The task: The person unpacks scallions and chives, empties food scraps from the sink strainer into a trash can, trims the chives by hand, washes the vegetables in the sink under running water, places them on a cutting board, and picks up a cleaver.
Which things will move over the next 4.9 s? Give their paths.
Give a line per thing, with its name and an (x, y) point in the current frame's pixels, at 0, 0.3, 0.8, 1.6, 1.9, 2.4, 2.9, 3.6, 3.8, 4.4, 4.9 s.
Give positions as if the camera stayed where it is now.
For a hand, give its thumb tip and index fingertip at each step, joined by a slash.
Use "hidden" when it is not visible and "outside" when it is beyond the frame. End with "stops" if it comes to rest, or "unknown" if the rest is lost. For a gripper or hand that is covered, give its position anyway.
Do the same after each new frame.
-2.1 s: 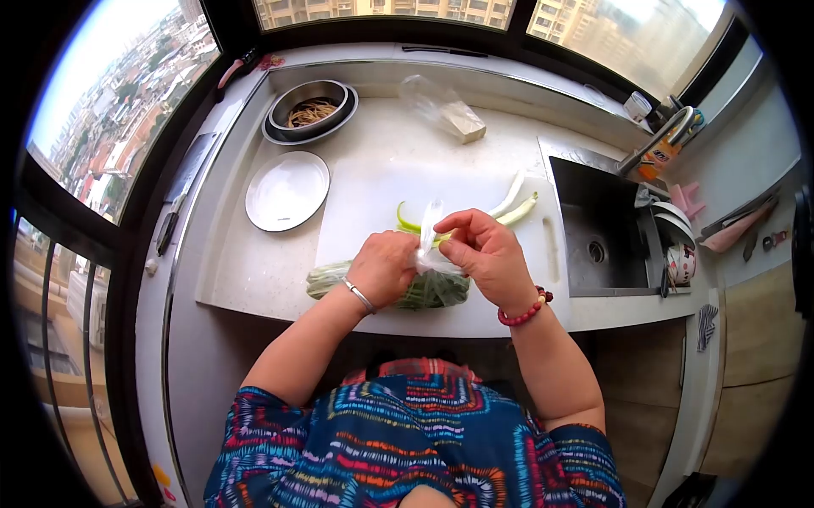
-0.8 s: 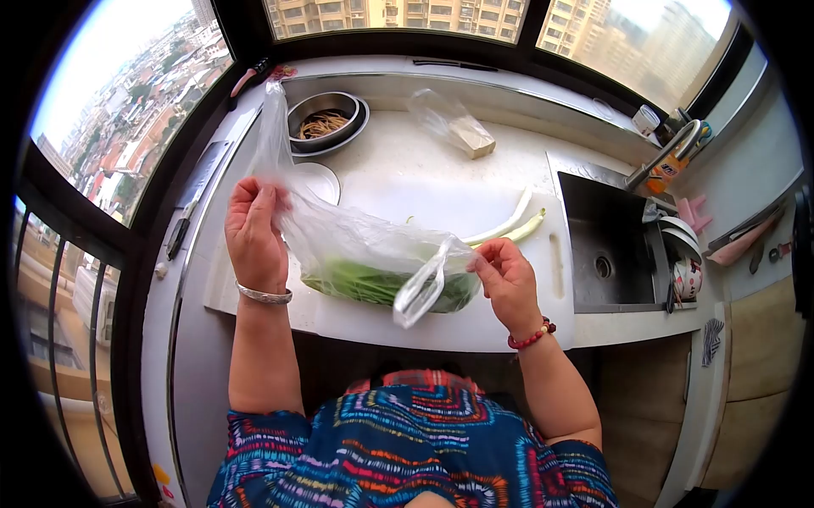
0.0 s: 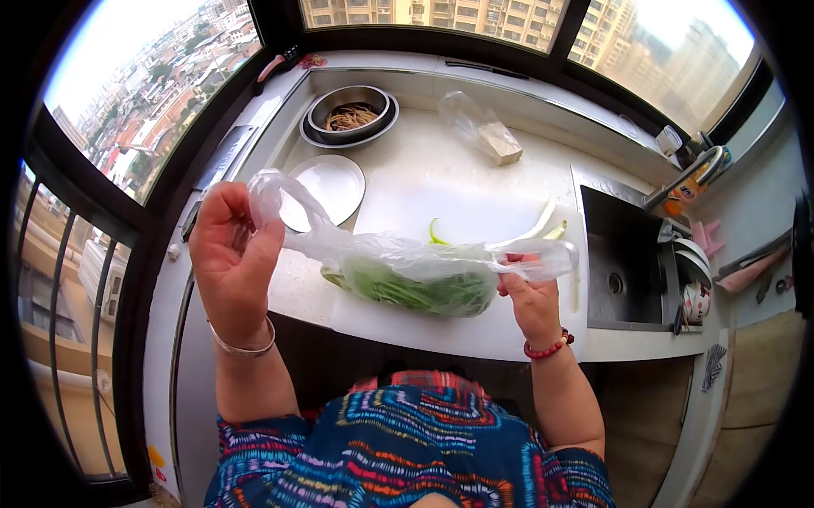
clear plastic bag of chives: (407, 271) (386, 282) (331, 303) (348, 307) (343, 306) (351, 308) (365, 299) (387, 297) (399, 291) (479, 253) (470, 250)
left hand: (270, 218)/(256, 195) (246, 274)/(252, 230) (279, 393)/(279, 373) (251, 381)/(241, 372) (246, 390)/(259, 322) (275, 385)/(271, 350) (267, 387)/(258, 376) (238, 281)/(261, 280) (304, 281)/(304, 275) (380, 264)/(371, 223) (378, 264)/(380, 229)
right hand: (497, 272)/(496, 258) (546, 251)/(551, 222) (411, 323)/(395, 295) (366, 279)/(348, 268) (411, 306)/(385, 292) (408, 302)/(410, 299) (375, 286)/(373, 280) (368, 275)/(370, 274) (367, 278)/(369, 273) (374, 245)/(378, 228) (394, 272)/(396, 246)

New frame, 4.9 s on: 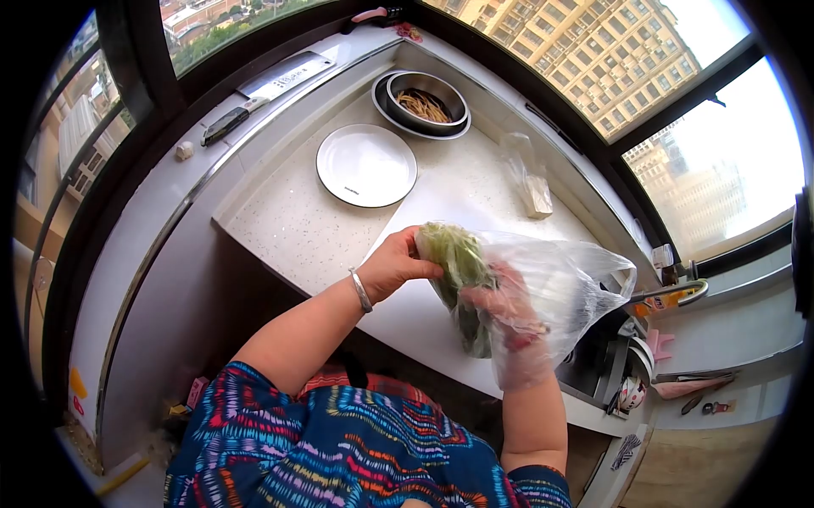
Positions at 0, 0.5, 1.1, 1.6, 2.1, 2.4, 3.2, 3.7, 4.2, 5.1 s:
clear plastic bag of chives: (515, 292) (477, 288) (335, 203) (327, 200) stops
bunch of green chives: (473, 282) (482, 282) (555, 278) (601, 320) (596, 359) (589, 370) (623, 387) (609, 365) (619, 375) (582, 441)
left hand: (442, 275)/(448, 239) (413, 252)/(414, 225) (259, 207)/(261, 195) (275, 243)/(279, 255) (398, 270)/(399, 252) (563, 399)/(608, 351) (619, 394)/(616, 395) (608, 373)/(611, 373) (617, 383)/(615, 382) (586, 444)/(581, 438)
right hand: (466, 291)/(465, 265) (474, 297)/(474, 275) (630, 289)/(627, 289) (642, 355)/(640, 351) (643, 374)/(641, 369) (623, 364)/(620, 364) (645, 389)/(643, 376) (621, 369)/(626, 368) (644, 358)/(636, 350) (608, 425)/(596, 421)

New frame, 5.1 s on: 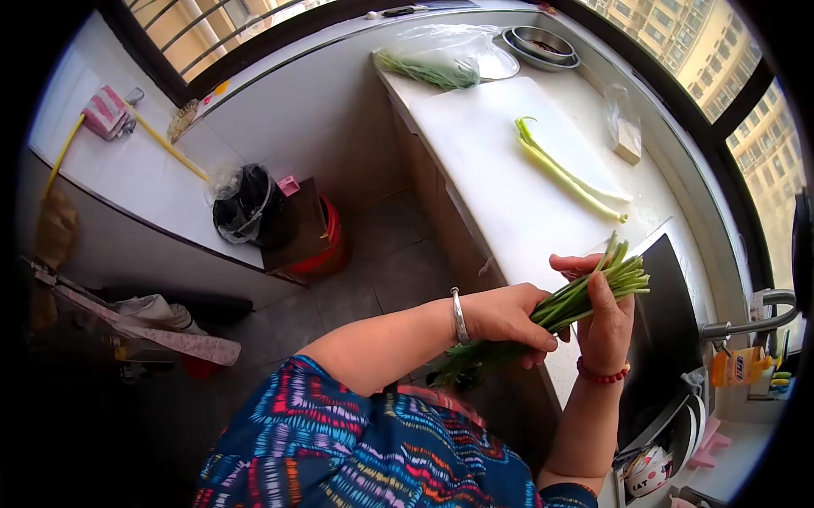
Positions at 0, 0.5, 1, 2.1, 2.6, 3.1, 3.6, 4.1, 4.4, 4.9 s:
bunch of green chives: (549, 312) (198, 287) (191, 226) (187, 189) (173, 186) (179, 188) (180, 192) (177, 191) (178, 197) (170, 183)
left hand: (555, 344)/(555, 339) (205, 289)/(213, 288) (198, 225)/(202, 224) (185, 179)/(191, 183) (172, 180)/(180, 178) (185, 185)/(186, 179) (184, 188)/(184, 182) (178, 181)/(182, 180) (178, 184)/(183, 187) (174, 171)/(177, 173)
right hand: (597, 273)/(580, 260) (207, 251)/(221, 236) (188, 197)/(194, 195) (205, 122)/(206, 125) (227, 197)/(228, 194) (182, 178)/(185, 177) (188, 178)/(192, 179) (188, 176)/(190, 178) (192, 165)/(192, 166) (189, 168)/(190, 167)

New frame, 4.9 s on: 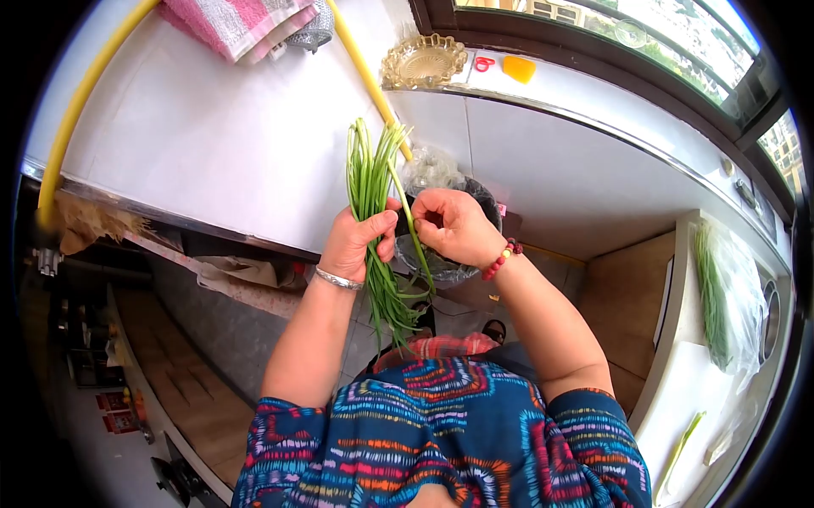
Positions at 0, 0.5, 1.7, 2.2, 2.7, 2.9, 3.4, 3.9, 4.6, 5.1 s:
bunch of green chives: (373, 229) (357, 219) (371, 238) (348, 244) (330, 254) (331, 255) (350, 244) (360, 236) (359, 245) (354, 243)
small bunch of chive stalks: (411, 222) (388, 218) (421, 230) (426, 235) (435, 230) (468, 224) (466, 238) (450, 240) (452, 234) (462, 239)
left hand: (392, 214)/(391, 209) (373, 200)/(374, 203) (377, 220)/(395, 222) (356, 223)/(365, 222) (346, 237)/(349, 240) (349, 242)/(349, 248) (372, 242)/(366, 242) (382, 236)/(377, 235) (380, 239)/(379, 245) (372, 236)/(373, 244)
right hand: (423, 225)/(424, 223) (425, 205)/(428, 207) (419, 184)/(409, 189) (433, 173)/(425, 180) (457, 169)/(454, 174) (469, 166)/(465, 170) (433, 206)/(432, 204) (425, 196)/(428, 195) (420, 196)/(418, 200) (427, 196)/(429, 203)

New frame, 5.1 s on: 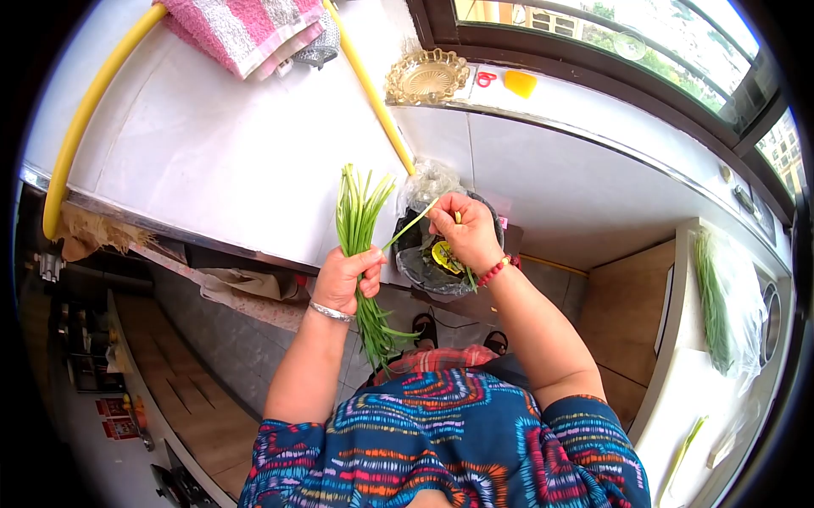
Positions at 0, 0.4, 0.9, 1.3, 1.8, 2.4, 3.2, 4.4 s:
bunch of green chives: (360, 258) (351, 258) (351, 260) (354, 260) (359, 260) (360, 257) (374, 253) (376, 252)
left hand: (377, 251)/(378, 259) (370, 252)/(370, 259) (370, 250)/(369, 259) (375, 249)/(375, 258) (379, 250)/(378, 257) (379, 244)/(379, 252) (391, 243)/(392, 251) (390, 243)/(389, 238)
right hand: (431, 212)/(433, 219) (445, 206)/(450, 210) (455, 200)/(441, 211) (468, 200)/(444, 215) (449, 236)/(449, 231) (473, 196)/(447, 196) (448, 199)/(422, 198) (458, 193)/(457, 174)

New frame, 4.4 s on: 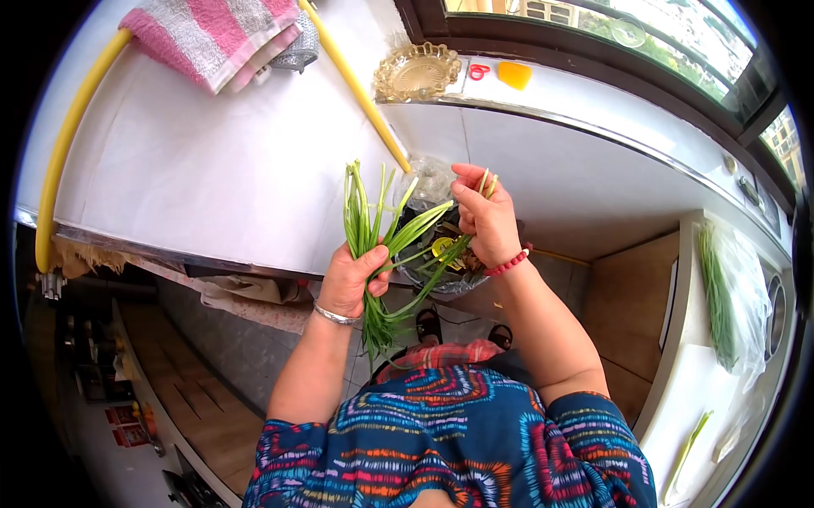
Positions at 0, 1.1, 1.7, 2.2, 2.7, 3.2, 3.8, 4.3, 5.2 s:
bunch of green chives: (369, 258) (362, 266) (370, 260) (369, 261) (374, 263) (372, 266) (379, 265) (381, 265) (387, 273)
small bunch of chive stalks: (455, 248) (467, 236) (436, 274) (455, 245) (437, 266) (445, 263) (432, 264) (437, 256) (443, 249)
left hand: (383, 248)/(382, 243) (379, 262)/(380, 260) (382, 244)/(382, 245) (384, 250)/(389, 247) (387, 249)/(392, 249) (379, 251)/(392, 247) (396, 260)/(393, 256) (390, 252)/(401, 253) (385, 250)/(415, 245)
right hand: (451, 194)/(450, 173) (443, 219)/(453, 222) (431, 214)/(417, 219) (470, 172)/(464, 186) (421, 213)/(415, 211) (441, 202)/(429, 205) (419, 210)/(409, 208) (423, 201)/(415, 207) (428, 198)/(422, 205)

